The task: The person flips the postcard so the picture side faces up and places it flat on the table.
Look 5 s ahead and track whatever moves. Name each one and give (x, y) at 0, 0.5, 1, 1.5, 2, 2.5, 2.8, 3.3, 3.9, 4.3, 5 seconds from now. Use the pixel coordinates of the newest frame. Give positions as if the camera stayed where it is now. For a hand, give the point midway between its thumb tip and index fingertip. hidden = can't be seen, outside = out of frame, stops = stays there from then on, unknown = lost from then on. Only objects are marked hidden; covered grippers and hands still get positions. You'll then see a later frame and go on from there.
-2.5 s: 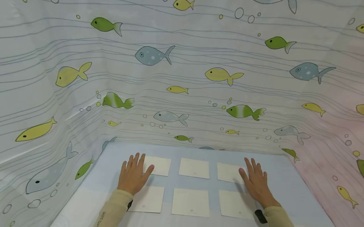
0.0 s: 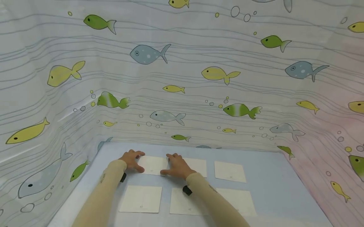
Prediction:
pale pink postcard with red characters and white back: (152, 165) (152, 165) (152, 164) (152, 165) (151, 166) (150, 168) (150, 168) (149, 168) (148, 169) (148, 172) (149, 173)
left hand: (140, 163) (140, 163) (138, 161) (135, 157) (133, 160) (132, 163) (132, 163) (132, 162) (131, 170) (131, 176) (132, 179)
right hand: (160, 165) (159, 166) (160, 164) (161, 162) (159, 163) (158, 165) (157, 166) (156, 166) (155, 172) (155, 178) (156, 180)

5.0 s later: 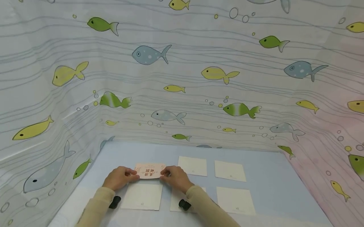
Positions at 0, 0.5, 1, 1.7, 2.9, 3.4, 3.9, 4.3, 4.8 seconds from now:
left hand: (133, 177) (134, 176) (134, 175) (135, 172) (135, 171) (134, 171) (128, 178) (127, 190) (129, 192)
right hand: (157, 179) (157, 178) (158, 177) (158, 175) (158, 174) (157, 175) (159, 178) (157, 187) (155, 195)

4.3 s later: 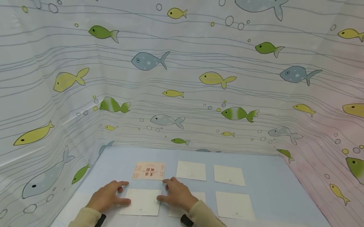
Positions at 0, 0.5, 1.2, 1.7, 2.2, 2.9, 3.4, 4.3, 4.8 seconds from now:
red MONEY postcard with white back: (140, 202) (140, 202) (141, 200) (141, 199) (141, 199) (141, 199) (141, 198) (143, 193) (143, 190)
left hand: (126, 195) (128, 197) (126, 196) (125, 195) (124, 195) (125, 195) (124, 191) (124, 187) (124, 184)
right hand: (156, 192) (153, 200) (154, 200) (154, 200) (155, 194) (154, 196) (154, 194) (154, 188) (152, 189)

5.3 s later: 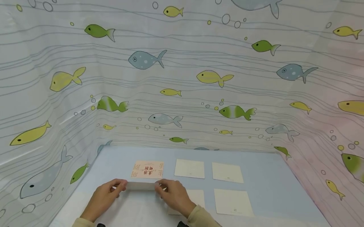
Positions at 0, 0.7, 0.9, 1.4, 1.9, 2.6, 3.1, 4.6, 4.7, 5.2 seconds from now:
red MONEY postcard with white back: (140, 186) (140, 193) (140, 196) (138, 205) (137, 207) (137, 203) stops
left hand: (123, 183) (121, 197) (121, 202) (117, 215) (120, 216) (120, 212) (119, 209) (123, 201) (125, 199) (138, 186)
right hand: (150, 187) (149, 199) (149, 205) (144, 217) (145, 220) (145, 216) (145, 212) (150, 205) (152, 203) (164, 191)

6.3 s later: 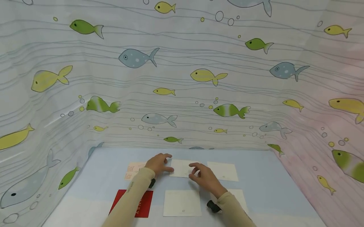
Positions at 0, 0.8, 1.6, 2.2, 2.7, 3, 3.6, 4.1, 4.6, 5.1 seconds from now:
right hand: (186, 172) (193, 167) (193, 167) (195, 164) (195, 166) (194, 165) (194, 164) (194, 163) (194, 166) (193, 172)

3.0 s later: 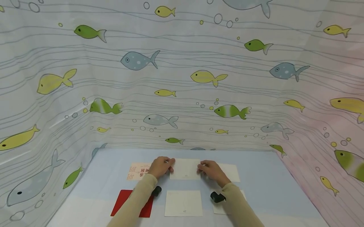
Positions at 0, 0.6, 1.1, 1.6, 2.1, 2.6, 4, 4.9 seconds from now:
red postcard with Chinese characters and white back: (185, 169) (186, 166) (187, 164) (186, 165) (185, 168) (185, 174) (185, 181) (185, 179)
left hand: (170, 163) (171, 161) (172, 161) (171, 166) (171, 172) (172, 179) (171, 188) (171, 185)
right hand: (195, 166) (195, 164) (195, 163) (195, 167) (194, 172) (195, 180) (193, 188) (193, 186)

